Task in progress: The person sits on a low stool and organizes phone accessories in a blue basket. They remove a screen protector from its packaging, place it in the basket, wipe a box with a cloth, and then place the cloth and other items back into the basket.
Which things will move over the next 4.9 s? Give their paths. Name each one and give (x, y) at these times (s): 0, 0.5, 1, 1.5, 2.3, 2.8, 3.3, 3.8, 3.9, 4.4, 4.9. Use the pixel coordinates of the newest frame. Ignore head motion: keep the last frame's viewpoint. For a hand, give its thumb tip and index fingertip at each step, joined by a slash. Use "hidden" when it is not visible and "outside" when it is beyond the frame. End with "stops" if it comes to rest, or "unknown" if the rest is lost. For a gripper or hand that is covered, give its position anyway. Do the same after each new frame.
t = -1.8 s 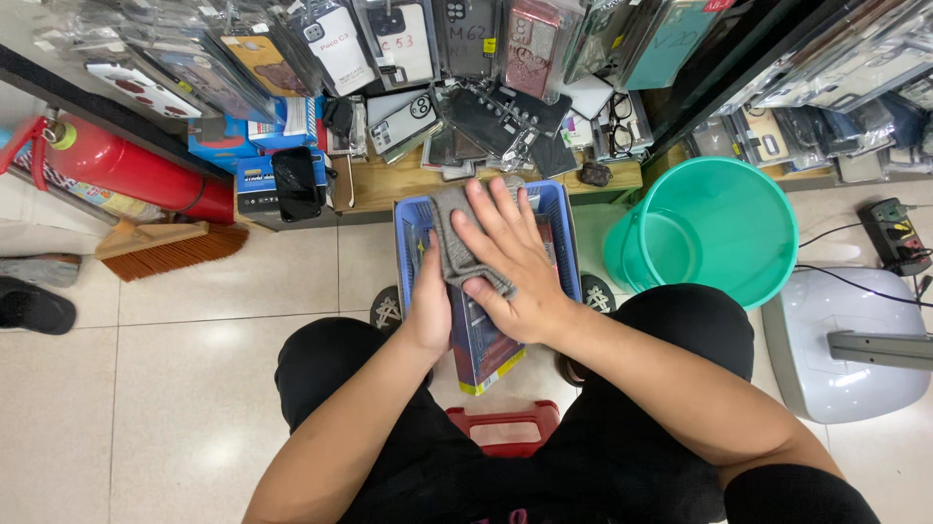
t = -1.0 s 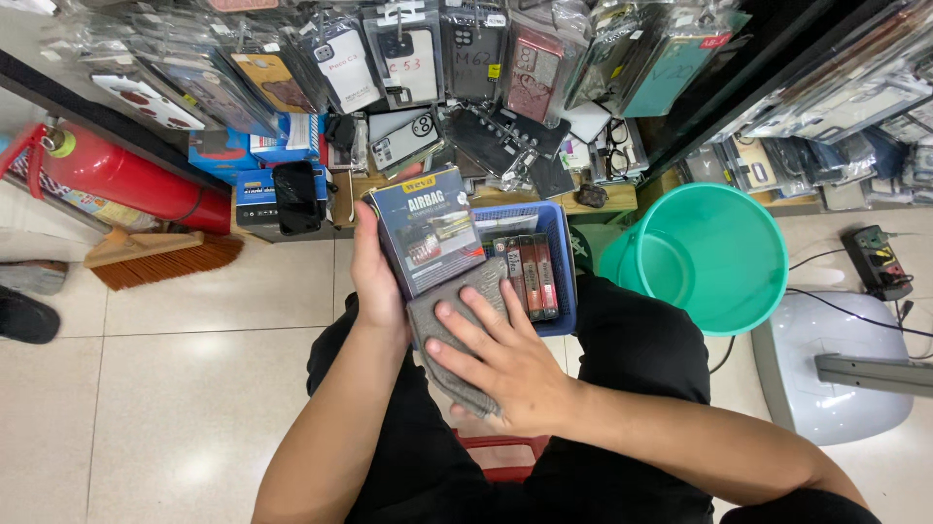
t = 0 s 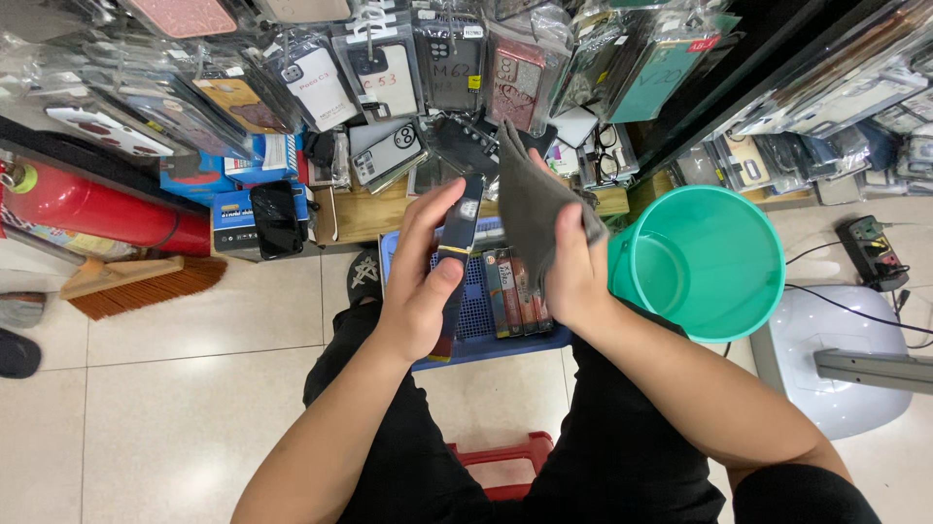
dark blue Airbag screen protector box: (453, 266) (463, 301) (419, 213) (335, 228) (419, 314) (331, 299) (358, 314) (434, 323) (430, 305) (436, 271) (437, 277)
gray cleaning cloth: (536, 208) (521, 250) (429, 278) (500, 281) (502, 268) (473, 318) (489, 308) (574, 231) (677, 224) (675, 275) (623, 289)
left hand: (455, 259)/(455, 179) (427, 307)/(415, 192) (350, 200)/(413, 171) (210, 233)/(271, 169) (395, 415)/(377, 243) (426, 401)/(384, 239) (399, 436)/(306, 274) (465, 407)/(407, 259) (430, 370)/(381, 240) (428, 299)/(410, 218) (397, 261)/(445, 211)
right hand: (564, 190)/(516, 171) (549, 208)/(516, 214) (428, 377)/(390, 295) (529, 228)/(498, 221) (529, 220)/(471, 211) (483, 261)/(446, 264) (495, 242)/(451, 250) (631, 166)/(555, 167) (719, 158)/(634, 151) (658, 244)/(664, 252) (659, 242)/(683, 233)

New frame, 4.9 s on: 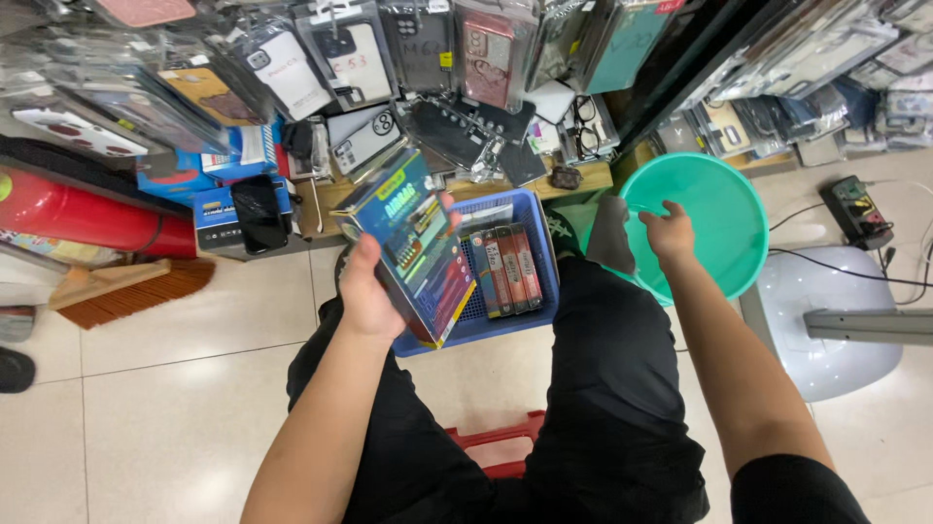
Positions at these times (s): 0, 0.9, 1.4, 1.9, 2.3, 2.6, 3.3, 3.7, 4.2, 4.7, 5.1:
dark blue Airbag screen protector box: (413, 250) (375, 261) (389, 271) (399, 278) (419, 278) (409, 273) (388, 264) (416, 233) (410, 212) (453, 181) (384, 180)
left hand: (369, 234)/(417, 185) (463, 272)/(393, 196) (464, 289)/(386, 193) (458, 289)/(407, 200) (473, 299)/(432, 219) (458, 294)/(416, 208) (474, 274)/(345, 202) (451, 260)/(334, 194) (379, 230)/(372, 221) (403, 122)/(385, 106) (283, 143)/(297, 141)
right hand: (642, 213)/(665, 203) (459, 226)/(457, 204) (467, 237)/(461, 225) (478, 214)/(473, 237) (473, 248)/(473, 205) (482, 229)/(455, 220) (451, 277)/(466, 267) (483, 224)/(508, 209) (529, 146)/(549, 141) (514, 144)/(475, 154) (502, 136)/(495, 137)

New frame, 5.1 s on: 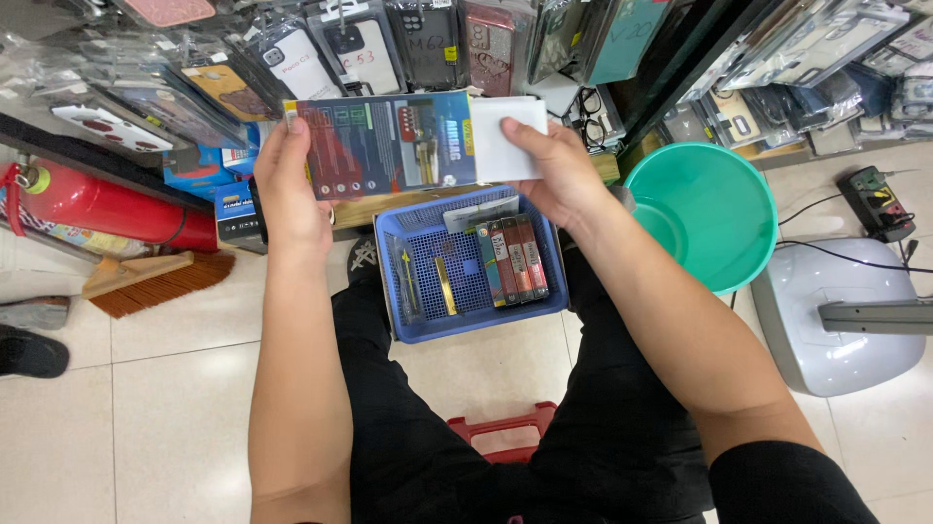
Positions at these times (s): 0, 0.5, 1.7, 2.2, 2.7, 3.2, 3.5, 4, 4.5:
dark blue Airbag screen protector box: (382, 146) (377, 202) (433, 258) (437, 264) (439, 266) (423, 293) stops
stack of white screen protector sleeves: (503, 140) (548, 109) (515, 147) (508, 153) (506, 151) (505, 155) (481, 232) (452, 208) (429, 169)
left hand: (296, 125)/(310, 125) (343, 194)/(327, 165) (456, 312)/(453, 296) (453, 303)/(441, 275) (440, 304)/(444, 273) (451, 280)/(439, 267) (425, 182)/(469, 198) (453, 241)/(457, 209) (410, 203)/(410, 166)
right hand: (502, 118)/(497, 120) (596, 93)/(596, 81) (548, 119)/(550, 115) (538, 127)/(536, 125) (532, 127)/(529, 124) (529, 132)/(528, 127) (492, 193)/(489, 187) (468, 195)/(486, 149) (457, 222)/(457, 218)

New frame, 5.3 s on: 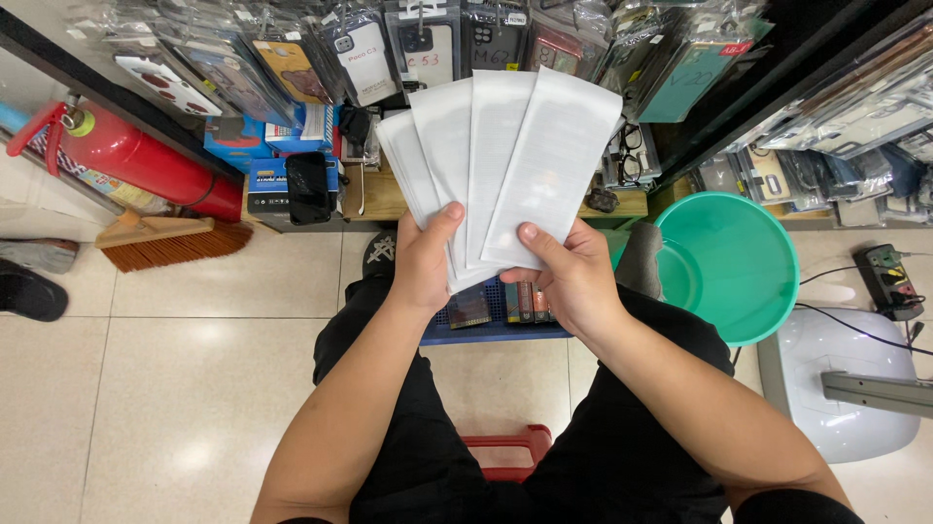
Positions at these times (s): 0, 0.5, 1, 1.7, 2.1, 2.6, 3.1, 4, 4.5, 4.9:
stack of white screen protector sleeves: (493, 172) (488, 168) (483, 164) (491, 152) (509, 140) (521, 147) (512, 150) (473, 212) (493, 195) (521, 251)
left hand: (462, 201)/(467, 172) (447, 191)/(444, 165) (431, 191)/(433, 164) (431, 183)/(427, 156) (425, 186)/(417, 159) (411, 191)/(405, 151) (418, 193)/(406, 150) (486, 225)/(475, 196) (488, 187)/(477, 165) (517, 250)/(504, 240)
right hand: (523, 224)/(517, 220) (528, 219)/(520, 217) (535, 212)/(527, 209) (550, 201)/(543, 198) (572, 191)/(564, 186) (565, 196)/(563, 197) (553, 205)/(552, 204) (487, 259)/(491, 259) (512, 214)/(511, 201) (544, 248)/(541, 253)

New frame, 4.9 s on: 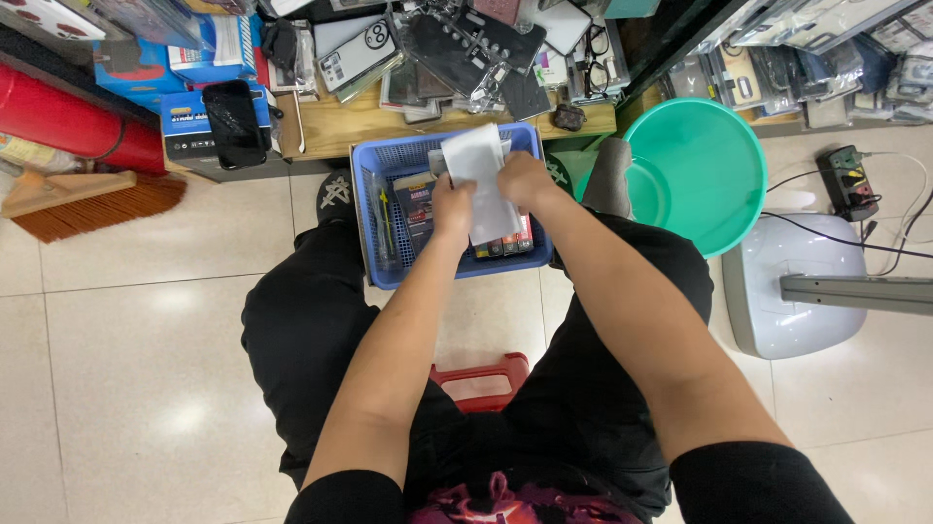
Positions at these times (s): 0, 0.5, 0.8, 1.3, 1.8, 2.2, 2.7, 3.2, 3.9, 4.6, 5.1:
stack of white screen protector sleeves: (481, 182) (489, 188) (489, 186) (492, 187) (492, 173) (491, 148) stops
single white paper sleeve: hidden hidden hidden hidden (490, 186) (449, 90) (413, 153) (433, 173) (426, 175) (470, 193) (467, 202)
left hand: (478, 181)/(463, 171) (488, 209)/(468, 200) (483, 196)/(467, 198) (490, 197)/(471, 196) (486, 202)/(469, 196) (425, 74)/(443, 75) (372, 91)/(461, 87) (400, 126)/(504, 137) (409, 143)/(480, 138) (468, 204)/(500, 154) (472, 225)/(500, 179)
right hand: (508, 177)/(505, 183) (495, 214)/(509, 211) (485, 204)/(510, 205) (491, 209)/(513, 197) (500, 206)/(513, 196) (458, 84)/(456, 89) (428, 216)/(436, 234) (447, 237)/(448, 243) (450, 238)/(440, 228) (502, 179)/(505, 187) (507, 189)/(517, 196)

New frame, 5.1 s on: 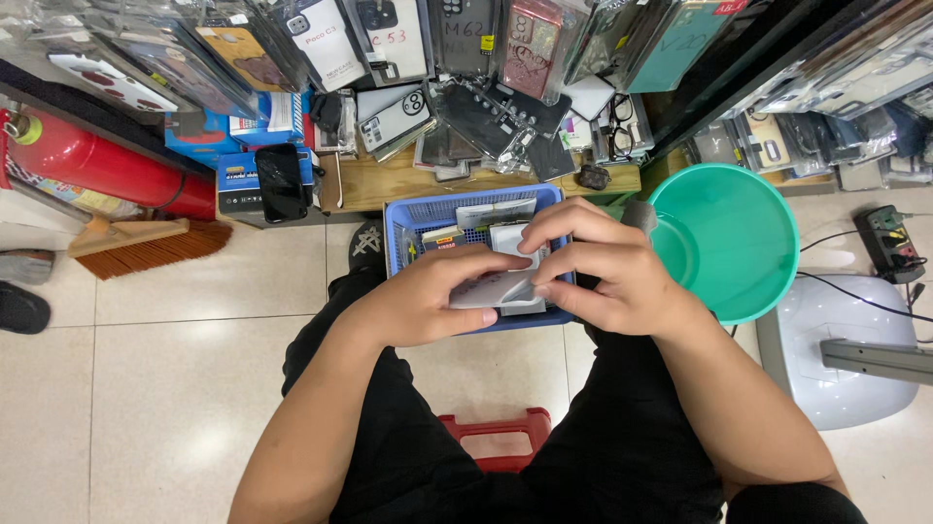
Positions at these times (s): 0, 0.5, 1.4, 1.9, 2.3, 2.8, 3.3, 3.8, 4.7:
single white paper sleeve: (491, 288) (487, 284) (491, 283) (536, 360) (522, 335) (503, 382) (481, 363) (434, 326) (452, 337)
tempered glass screen protector with black and red print: hidden hidden (551, 249) (603, 217) (550, 244) (506, 295) (471, 277) (425, 228) (438, 245)
left hand: (496, 309)/(524, 264) (490, 304)/(516, 250) (496, 303)/(524, 254) (557, 339)/(584, 342) (484, 236)/(563, 255) (463, 229)/(541, 244) (428, 226)/(497, 217) (358, 175)/(463, 177) (374, 177)/(465, 188)
right hand: (530, 281)/(539, 288) (520, 275)/(525, 284) (592, 232)/(580, 232) (705, 132)/(614, 117) (626, 141)/(543, 152) (536, 191)/(461, 208) (498, 270)/(474, 187) (459, 389)/(412, 317) (469, 378)/(418, 303)

